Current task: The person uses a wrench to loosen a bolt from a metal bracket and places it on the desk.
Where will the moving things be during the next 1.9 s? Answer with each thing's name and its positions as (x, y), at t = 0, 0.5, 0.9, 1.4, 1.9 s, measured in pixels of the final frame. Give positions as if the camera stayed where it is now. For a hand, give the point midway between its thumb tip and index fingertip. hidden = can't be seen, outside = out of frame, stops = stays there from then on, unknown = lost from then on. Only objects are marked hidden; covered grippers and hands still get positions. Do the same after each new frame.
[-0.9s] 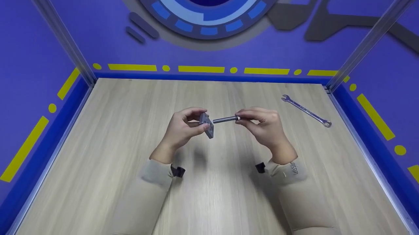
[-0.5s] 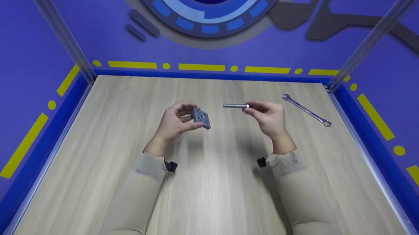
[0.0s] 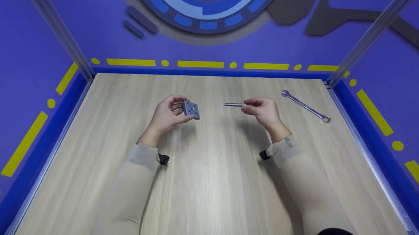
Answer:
gray metal bracket: (191, 110) (187, 111) (188, 118) (189, 124) (188, 125)
silver bolt: (236, 104) (234, 111) (233, 119) (236, 121) (237, 122)
left hand: (192, 111) (189, 112) (190, 119) (192, 124) (191, 125)
right hand: (246, 107) (244, 113) (242, 121) (245, 125) (245, 125)

